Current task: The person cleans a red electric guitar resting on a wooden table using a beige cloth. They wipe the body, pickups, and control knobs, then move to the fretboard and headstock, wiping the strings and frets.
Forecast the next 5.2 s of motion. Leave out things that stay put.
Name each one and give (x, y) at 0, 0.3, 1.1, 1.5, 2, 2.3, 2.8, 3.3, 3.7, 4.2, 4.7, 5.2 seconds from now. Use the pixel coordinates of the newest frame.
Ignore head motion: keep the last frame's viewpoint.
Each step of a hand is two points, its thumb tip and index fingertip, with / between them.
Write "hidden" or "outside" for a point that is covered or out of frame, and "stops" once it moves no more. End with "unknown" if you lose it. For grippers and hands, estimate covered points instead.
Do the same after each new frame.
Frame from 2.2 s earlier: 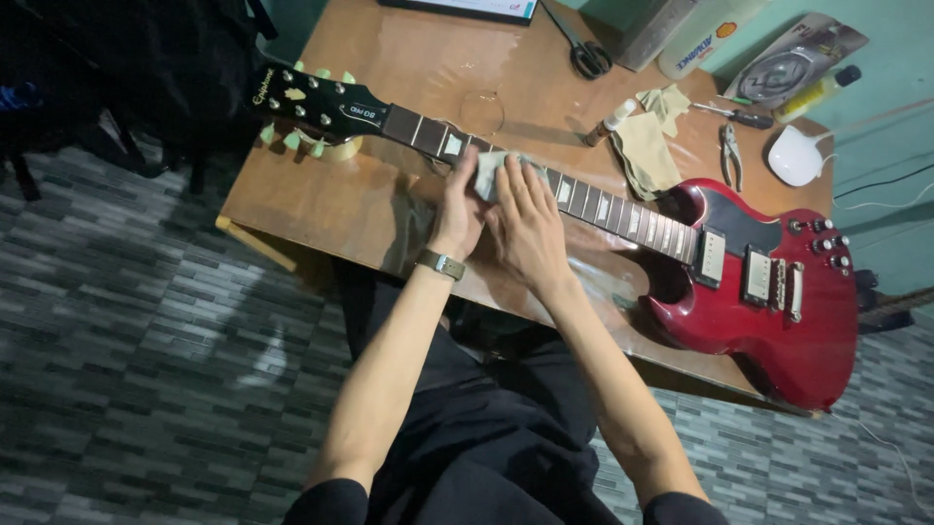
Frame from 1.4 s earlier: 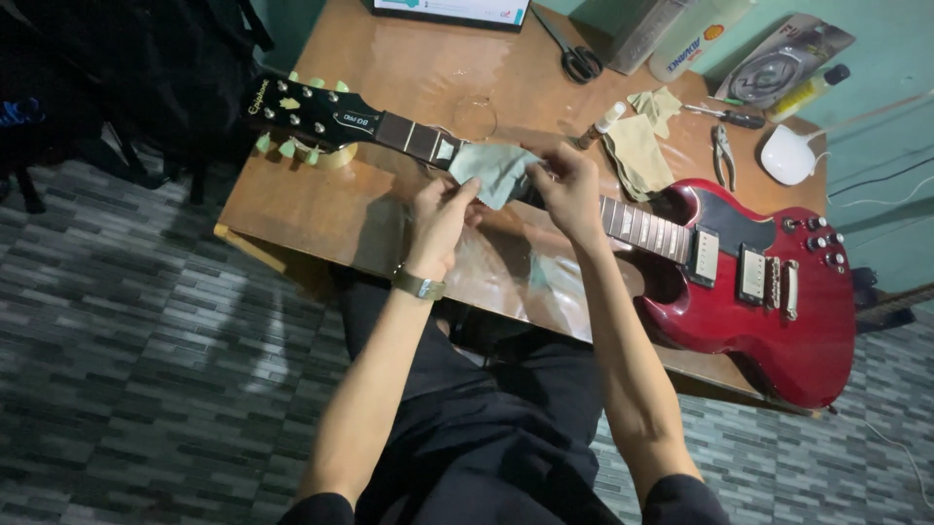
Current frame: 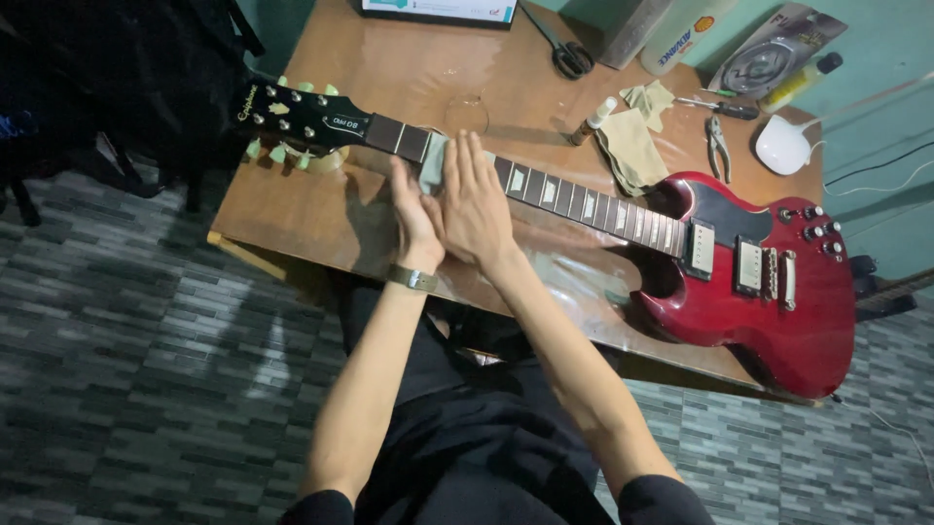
pale grey-green cleaning cloth: (439, 163) (439, 161) (544, 183) (580, 202) (603, 192) (578, 197) (586, 194) (675, 221) (675, 228) (668, 229) (688, 257) (694, 239)
left hand: (410, 152)/(430, 158) (405, 140)/(431, 141) (441, 150)/(455, 167) (433, 159)/(450, 170) (437, 156)/(445, 170) (439, 153)/(448, 168) (433, 154)/(439, 168) (430, 153)/(434, 166) (429, 152)/(427, 164) (436, 156)/(433, 163) (425, 156)/(424, 168) (431, 162)/(435, 159)
right hand: (419, 193)/(451, 141) (412, 195)/(452, 136) (493, 233)/(544, 183) (521, 250)/(573, 202) (569, 216)/(593, 196) (536, 208)/(572, 174) (548, 211)/(591, 181) (631, 243)/(675, 224) (647, 250)/(680, 234) (666, 241)/(696, 216) (648, 289)/(687, 269) (676, 264)/(691, 236)

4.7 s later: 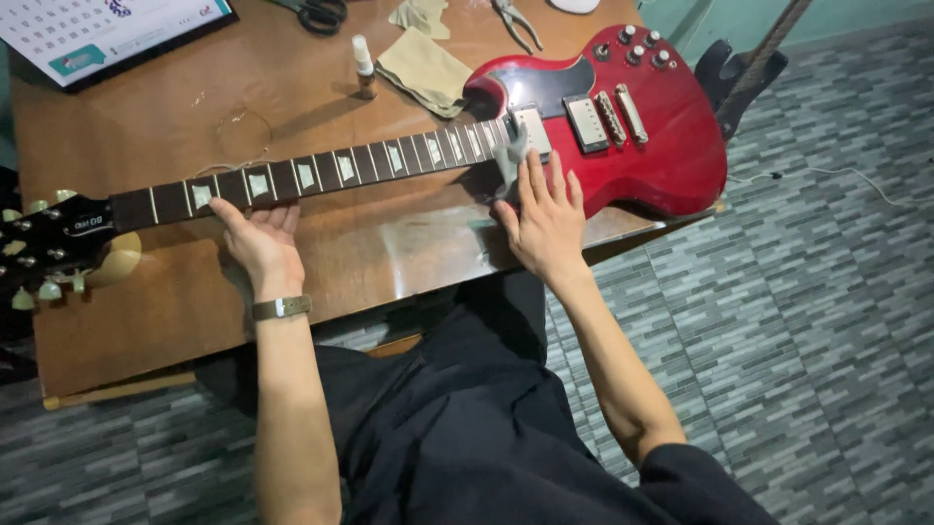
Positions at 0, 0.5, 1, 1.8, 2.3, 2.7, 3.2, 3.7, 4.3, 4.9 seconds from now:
pale grey-green cleaning cloth: (512, 152) (505, 132) (499, 114) (513, 60) (524, 129) (510, 110) (582, 139) (512, 181) (575, 170) (508, 211)
right hand: (494, 203)/(520, 163) (498, 168)/(507, 129) (507, 127)/(499, 105) (528, 60)/(522, 60) (519, 159)/(513, 147) (513, 134)/(506, 133) (569, 179)/(563, 167) (537, 189)/(524, 196) (548, 210)/(564, 183) (511, 250)/(518, 216)

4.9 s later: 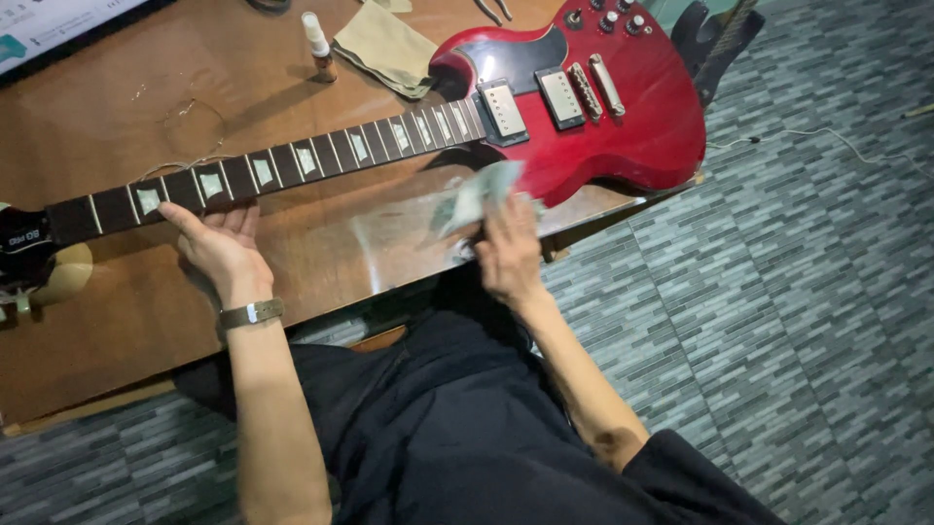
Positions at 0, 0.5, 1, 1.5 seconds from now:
pale grey-green cleaning cloth: (485, 195) (503, 182) (581, 139) (643, 72)
right hand: (490, 236)/(495, 200) (515, 220)/(531, 179) (569, 193)/(568, 168) (646, 101)/(650, 108)

